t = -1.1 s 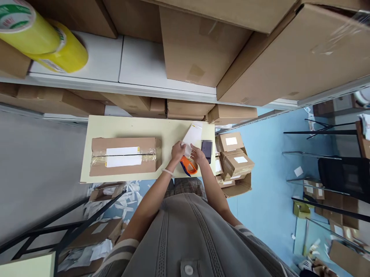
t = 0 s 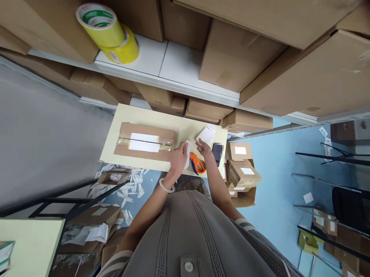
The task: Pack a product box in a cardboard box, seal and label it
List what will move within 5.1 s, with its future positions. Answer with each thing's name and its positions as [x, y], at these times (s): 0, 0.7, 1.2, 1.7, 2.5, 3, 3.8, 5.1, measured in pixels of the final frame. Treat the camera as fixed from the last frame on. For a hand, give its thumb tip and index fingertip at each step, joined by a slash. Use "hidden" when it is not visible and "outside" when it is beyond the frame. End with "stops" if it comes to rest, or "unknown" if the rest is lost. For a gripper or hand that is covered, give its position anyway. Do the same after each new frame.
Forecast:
white shipping label: [206, 137] [205, 142] [200, 143] [198, 152] [197, 157] [199, 155] hidden [134, 145]
white paper scrap: [187, 155] [56, 177] hidden hidden hidden hidden hidden hidden
left hand: [187, 145]/[186, 146] [42, 179]/[47, 180] [43, 153]/[30, 149] [194, 148]/[197, 140] [198, 148]/[201, 146] [199, 147]/[201, 147] [196, 152]/[197, 156] [114, 151]/[115, 152]
right hand: [199, 140]/[199, 140] [200, 149]/[201, 149] [195, 150]/[197, 151] [191, 160]/[194, 157] [202, 145]/[202, 146] [202, 146]/[203, 146] unknown

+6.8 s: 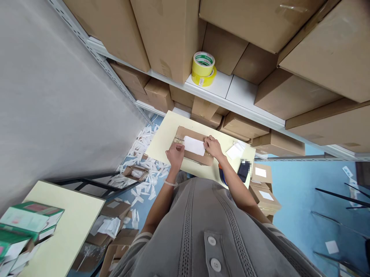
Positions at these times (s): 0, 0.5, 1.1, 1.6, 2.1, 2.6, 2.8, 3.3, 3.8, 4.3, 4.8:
taped brown cardboard box: [194, 146] [194, 146] [194, 146] [194, 146] [194, 146] [194, 146] [194, 146] [193, 146] [191, 146] [237, 174] [279, 241]
white shipping label: [194, 145] [194, 146] [193, 146] [194, 146] [194, 147] [194, 147] [194, 147] [194, 146] [191, 147] [235, 174] [274, 239]
left hand: [182, 147]/[183, 148] [182, 147]/[183, 147] [181, 147]/[182, 147] [180, 147]/[178, 147] [190, 137]/[184, 127] [188, 137]/[184, 129] [188, 137]/[184, 129] [190, 149]/[176, 135] [181, 148]/[176, 144] [226, 173]/[217, 160] [268, 228]/[263, 212]
right hand: [205, 143]/[205, 146] [205, 143]/[204, 144] [204, 143]/[203, 145] [207, 141]/[211, 143] [202, 151]/[209, 150] [203, 154]/[209, 153] [203, 155]/[209, 153] [200, 154]/[214, 151] [203, 156]/[212, 155] [247, 192]/[258, 191] [285, 265]/[288, 270]

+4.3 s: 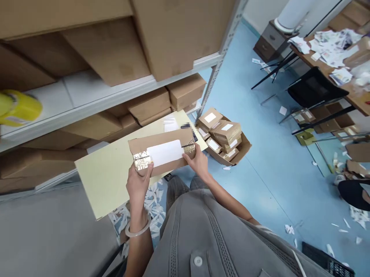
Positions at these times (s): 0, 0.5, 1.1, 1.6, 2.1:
taped brown cardboard box: [164, 152] [238, 153] [222, 139] [219, 137] [218, 139]
white shipping label: [165, 152] [236, 154] [220, 140] [218, 137] [216, 140]
left hand: [151, 163]/[140, 160] [226, 155]/[217, 148] [213, 137]/[211, 133] [211, 134]/[209, 130] [211, 137]/[208, 132]
right hand: [184, 154]/[193, 143] [250, 162]/[256, 161] [226, 147]/[230, 148] [223, 144]/[225, 147] [222, 148]/[224, 149]

